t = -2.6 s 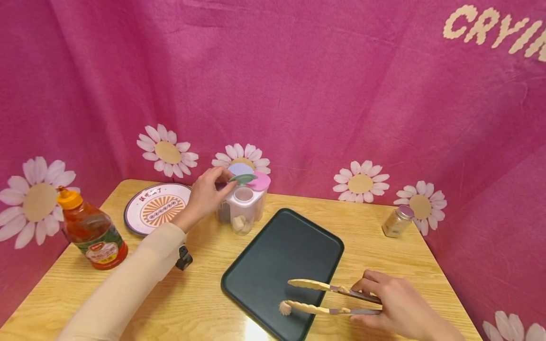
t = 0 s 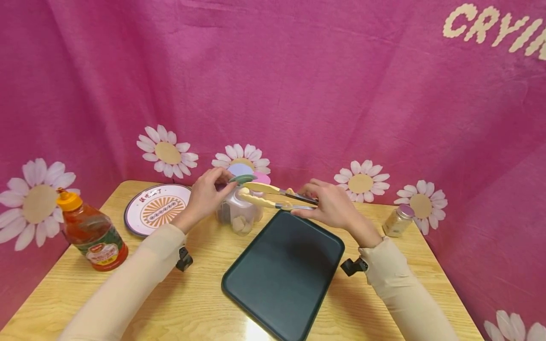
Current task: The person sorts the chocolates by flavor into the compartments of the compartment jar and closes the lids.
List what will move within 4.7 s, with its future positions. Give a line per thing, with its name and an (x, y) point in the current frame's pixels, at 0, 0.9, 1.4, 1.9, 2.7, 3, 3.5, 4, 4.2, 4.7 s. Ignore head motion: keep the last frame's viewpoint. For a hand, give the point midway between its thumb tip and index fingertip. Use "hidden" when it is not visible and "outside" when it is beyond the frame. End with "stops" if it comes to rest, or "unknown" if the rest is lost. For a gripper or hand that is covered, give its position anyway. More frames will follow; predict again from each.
metal tongs with yellow tips: (282, 199) (324, 219) (351, 233) (381, 247) (391, 263) (389, 267) (390, 269) stops
right hand: (298, 204) (333, 224) (360, 237) (384, 252) (396, 266) (395, 269) (386, 258) (334, 225) (313, 215) (271, 190)

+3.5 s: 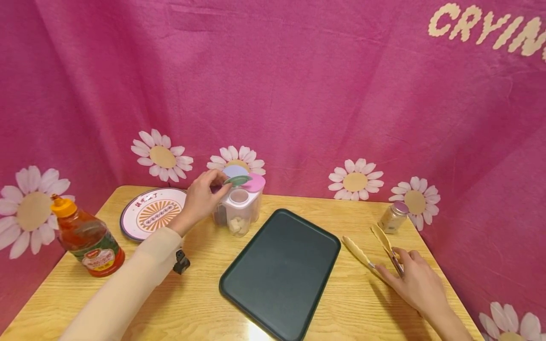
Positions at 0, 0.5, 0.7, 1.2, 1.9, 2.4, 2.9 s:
green compartment jar lid: (238, 180) (238, 181) (238, 181) (238, 181) (238, 187) (239, 194) (238, 194)
left hand: (234, 183) (234, 183) (234, 183) (235, 184) (235, 189) (239, 200) (239, 201)
right hand: (382, 254) (329, 224) (308, 214) (266, 191) (249, 187) (249, 202) (249, 203)

